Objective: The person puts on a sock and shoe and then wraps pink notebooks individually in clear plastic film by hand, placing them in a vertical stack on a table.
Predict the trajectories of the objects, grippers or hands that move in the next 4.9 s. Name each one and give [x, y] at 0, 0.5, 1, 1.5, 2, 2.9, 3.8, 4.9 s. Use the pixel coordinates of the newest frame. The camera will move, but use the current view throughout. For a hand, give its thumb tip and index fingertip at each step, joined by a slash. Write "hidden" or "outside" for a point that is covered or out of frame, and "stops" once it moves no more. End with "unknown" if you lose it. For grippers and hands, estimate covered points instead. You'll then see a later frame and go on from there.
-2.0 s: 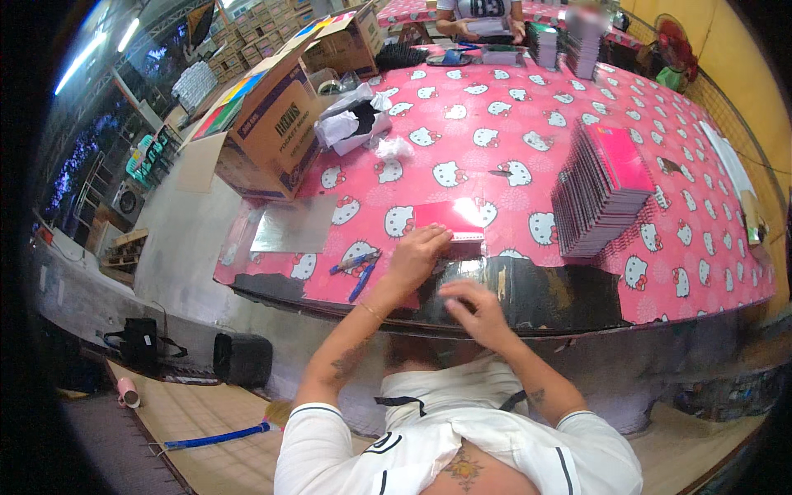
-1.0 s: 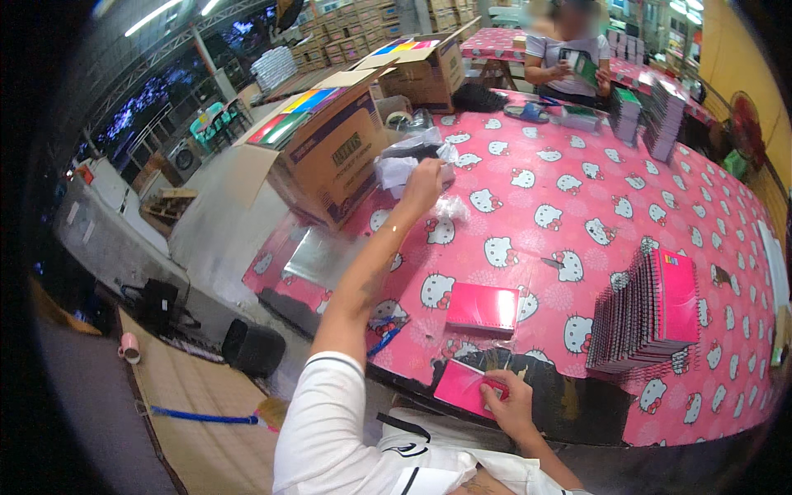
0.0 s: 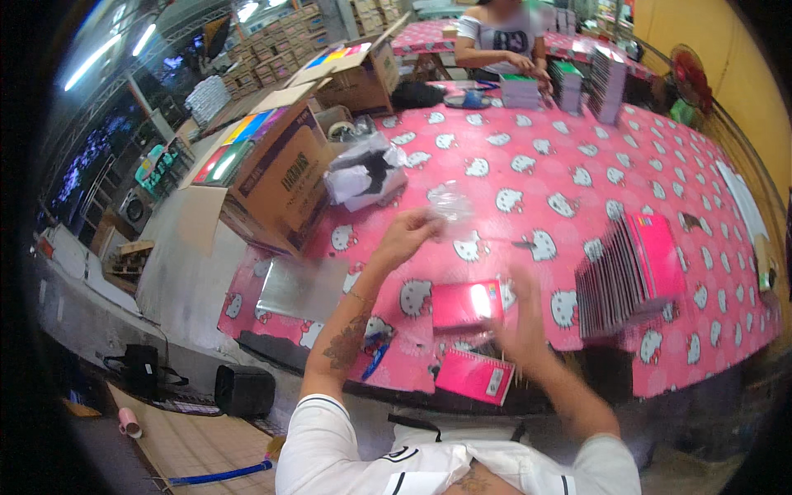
clear plastic bag: [450, 209] [388, 183] [445, 217] [418, 195] [438, 231] [426, 126] [432, 240] [495, 194]
left hand: [441, 222]/[444, 225] [361, 204]/[367, 213] [412, 221]/[404, 211] [320, 193]/[324, 199] [408, 206]/[406, 191] [384, 229]/[378, 211] [409, 215]/[405, 202] [473, 182]/[478, 171]
right hand: [486, 315]/[502, 278] [520, 224]/[529, 214] [498, 195]/[489, 195] [541, 185]/[536, 195] [428, 261]/[441, 231] [473, 237]/[458, 229] [465, 245]/[456, 243] [510, 181]/[510, 171]

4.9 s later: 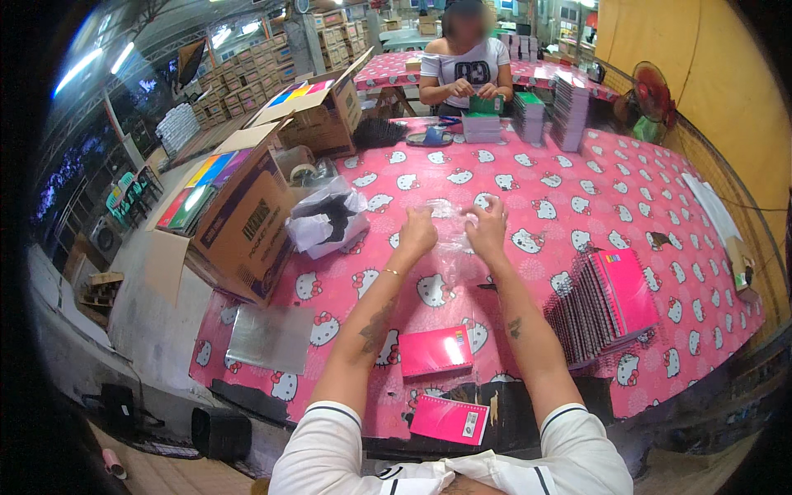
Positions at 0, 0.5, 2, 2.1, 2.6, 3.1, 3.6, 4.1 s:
pink notebook: [449, 420] [449, 420] [449, 420] [449, 420] [449, 420] [443, 418] [444, 435] [460, 405]
clear plastic bag: [452, 235] [445, 206] [439, 215] stops
bundle of black spiral coils: hidden hidden [302, 196] [295, 211] [308, 339] [325, 345] [317, 348] [317, 348]
left hand: [429, 222]/[433, 209] [436, 214]/[427, 195] [322, 205]/[313, 198] [324, 209]/[321, 205] [332, 333]/[348, 334] [349, 351]/[332, 321] [407, 430]/[411, 403] [403, 391]/[406, 371]
right hand: [467, 219]/[466, 209] [437, 226]/[440, 213] [396, 280]/[392, 258] [383, 282]/[383, 246] [349, 326]/[337, 304] [433, 438]/[427, 403] [462, 447]/[437, 429] [468, 410]/[470, 402]

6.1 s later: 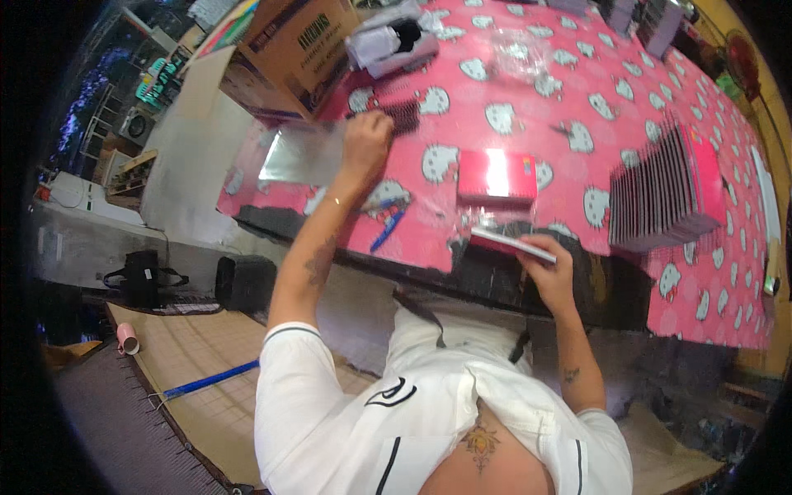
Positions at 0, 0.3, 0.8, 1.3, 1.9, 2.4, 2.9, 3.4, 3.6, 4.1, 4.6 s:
pink notebook: [512, 246] [516, 247] [518, 245] [515, 244] [517, 243] [505, 239] [497, 235] [498, 219] [476, 220] [500, 240] [501, 243]
single black spiral coil: hidden hidden hidden hidden hidden hidden [448, 233] [460, 230] [438, 225] [452, 226] [459, 221]
left hand: [393, 131]/[392, 121] [400, 138]/[398, 124] [404, 307]/[406, 295] [397, 276]/[397, 267] [399, 207]/[409, 194] [412, 150]/[409, 142] [448, 229]/[448, 216] [488, 239]/[484, 232] [469, 232]/[464, 233] [455, 243]/[471, 217] [454, 238]/[465, 211]
right hand: [522, 255]/[522, 242] [525, 253]/[525, 240] [526, 255]/[526, 243] [525, 254]/[525, 240] [525, 252]/[526, 241] [514, 253]/[512, 239] [508, 242]/[507, 227] [510, 243]/[511, 220] [501, 270]/[513, 236] [514, 252]/[515, 226] [503, 254]/[497, 238]

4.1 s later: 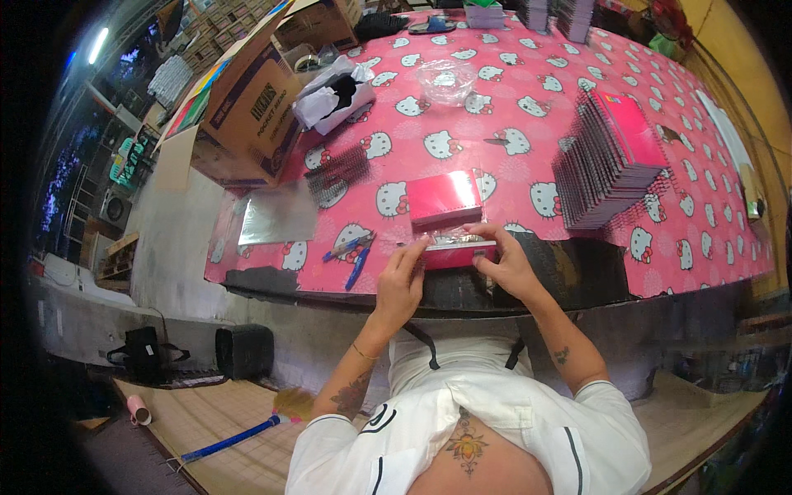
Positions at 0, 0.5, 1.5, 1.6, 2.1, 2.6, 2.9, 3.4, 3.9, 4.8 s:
single black spiral coil: [412, 251] [416, 245] [398, 249] [400, 249] [404, 254] [408, 249] [410, 242] [421, 248] [429, 255] [439, 257]
left hand: [419, 266]/[426, 239] [417, 262]/[419, 235] [408, 256]/[405, 244] [410, 256]/[409, 243] [414, 266]/[414, 251] [419, 264]/[415, 243] [450, 297]/[422, 252] [455, 306]/[432, 267] [456, 292]/[432, 248] [465, 304]/[447, 257]
right hand: [475, 261]/[469, 237] [466, 266]/[457, 253] [466, 263]/[458, 249] [466, 262]/[458, 247] [462, 266]/[454, 252] [460, 266]/[452, 251] [459, 263]/[453, 246] [464, 267]/[457, 250] [456, 270]/[449, 254] [453, 273]/[445, 254]

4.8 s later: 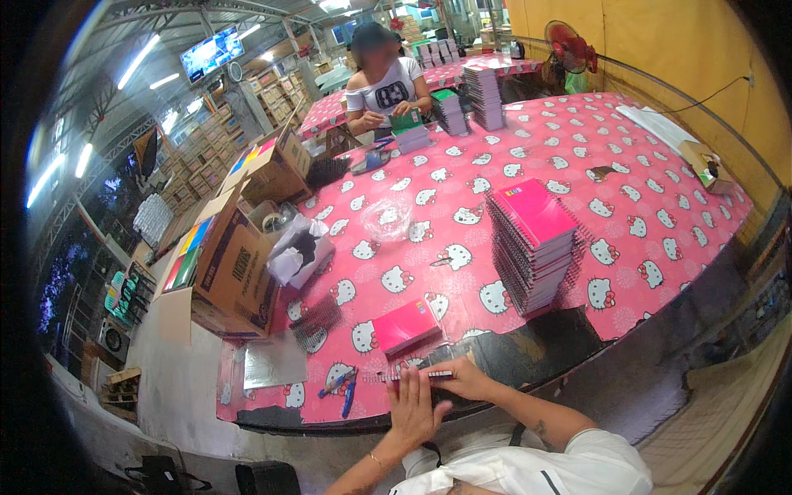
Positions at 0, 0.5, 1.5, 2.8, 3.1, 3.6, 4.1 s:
pink notebook: [427, 377] [436, 371] [435, 370] [534, 208] stops
pink notebook: [406, 325] [406, 325] [406, 325] [406, 325] [405, 323] [455, 370] [455, 366]
single black spiral coil: [412, 375] [430, 369] [432, 365] [507, 214] [513, 219] stops
left hand: [448, 406]/[420, 373] [442, 379]/[430, 353] [438, 370]/[434, 363] [506, 231]/[518, 214] [406, 346]/[411, 333] [371, 335]/[368, 327] [335, 326]/[330, 321]
right hand: [432, 384]/[421, 371] [435, 379]/[428, 368] [457, 365]/[455, 359] [560, 238]/[568, 204] [586, 324]/[588, 299] [468, 370]/[468, 361] [462, 373]/[456, 361]

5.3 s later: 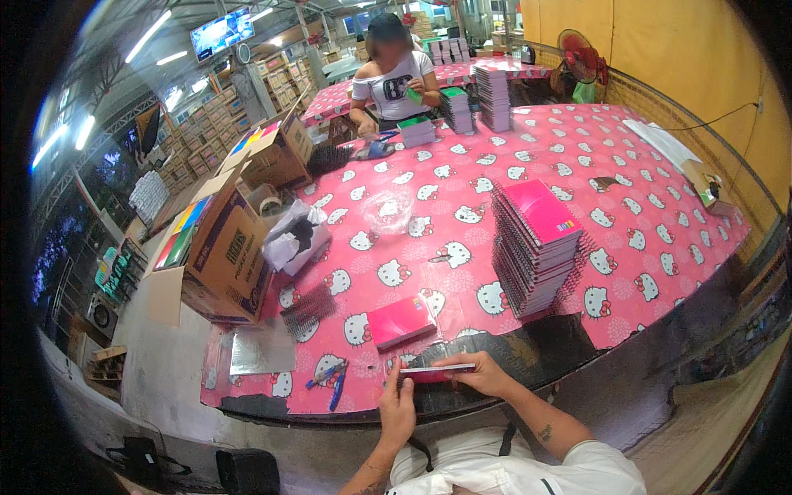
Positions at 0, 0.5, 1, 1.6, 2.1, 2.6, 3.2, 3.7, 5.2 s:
single black spiral coil: [394, 374] [380, 374] [378, 374] [381, 376] [395, 370] [392, 362] [400, 360] [416, 367] [443, 360]
left hand: [404, 381]/[396, 362] [385, 377]/[383, 366] [385, 380]/[382, 371] [392, 377]/[388, 365] [404, 376]/[400, 367] [400, 364]/[394, 352] [447, 412]/[420, 372] [423, 375]/[412, 346] [441, 368]/[439, 358]
right hand: [447, 378]/[435, 367] [441, 378]/[430, 367] [443, 375]/[434, 362] [444, 374]/[435, 362] [443, 376]/[434, 365] [436, 375]/[428, 360] [436, 372]/[428, 357] [441, 377]/[427, 365] [461, 363]/[454, 355]

